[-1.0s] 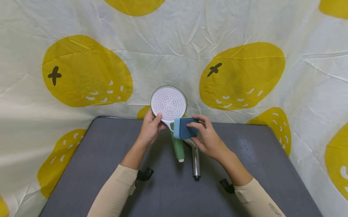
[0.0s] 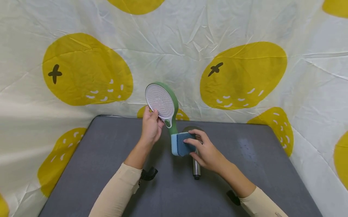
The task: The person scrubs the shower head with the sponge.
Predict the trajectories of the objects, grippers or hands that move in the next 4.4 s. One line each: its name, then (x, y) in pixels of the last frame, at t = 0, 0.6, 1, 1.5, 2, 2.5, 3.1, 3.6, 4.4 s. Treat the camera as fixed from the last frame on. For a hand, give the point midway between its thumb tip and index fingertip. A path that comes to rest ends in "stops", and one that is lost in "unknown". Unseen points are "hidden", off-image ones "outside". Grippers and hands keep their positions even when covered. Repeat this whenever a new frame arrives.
green shower head: (167, 113) (163, 118) (161, 121) (163, 120) (170, 122) (175, 120) (175, 122) (176, 120) (171, 121)
blue sponge: (183, 144) (180, 126) (190, 127) (196, 131) (199, 130) (189, 128) (187, 162) (183, 136) (185, 160)
left hand: (159, 104) (161, 105) (162, 107) (165, 112) (172, 116) (176, 116) (175, 115) (176, 115) (169, 112)
right hand: (190, 147) (188, 132) (198, 133) (204, 137) (205, 135) (195, 134) (195, 164) (192, 140) (196, 164)

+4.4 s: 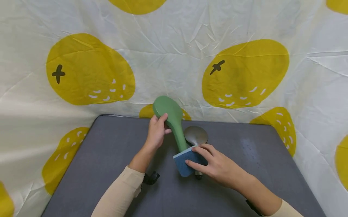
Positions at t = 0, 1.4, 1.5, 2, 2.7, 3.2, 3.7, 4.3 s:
green shower head: (173, 122) (168, 111) (169, 112) (174, 117) (170, 119) (172, 120) (170, 117) (168, 116)
blue sponge: (187, 161) (192, 152) (193, 153) (188, 128) (187, 154) (176, 162) (192, 155) (198, 152)
left hand: (170, 113) (160, 107) (161, 108) (166, 112) (163, 111) (165, 113) (163, 111) (160, 110)
right hand: (197, 166) (200, 157) (201, 158) (196, 133) (194, 159) (185, 167) (204, 157) (206, 153)

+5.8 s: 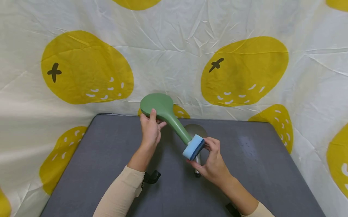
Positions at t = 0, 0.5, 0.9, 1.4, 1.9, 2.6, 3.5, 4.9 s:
green shower head: (165, 114) (165, 113) (165, 114) (165, 120) (164, 129) (165, 138) (164, 141) (164, 142)
blue sponge: (194, 148) (201, 147) (210, 140) (219, 133) (224, 129) (226, 129) (228, 132) (232, 137)
left hand: (154, 108) (154, 107) (157, 108) (159, 114) (160, 123) (162, 131) (159, 132) (157, 134)
right hand: (200, 150) (208, 151) (219, 142) (228, 137) (231, 134) (234, 134) (235, 136) (238, 141)

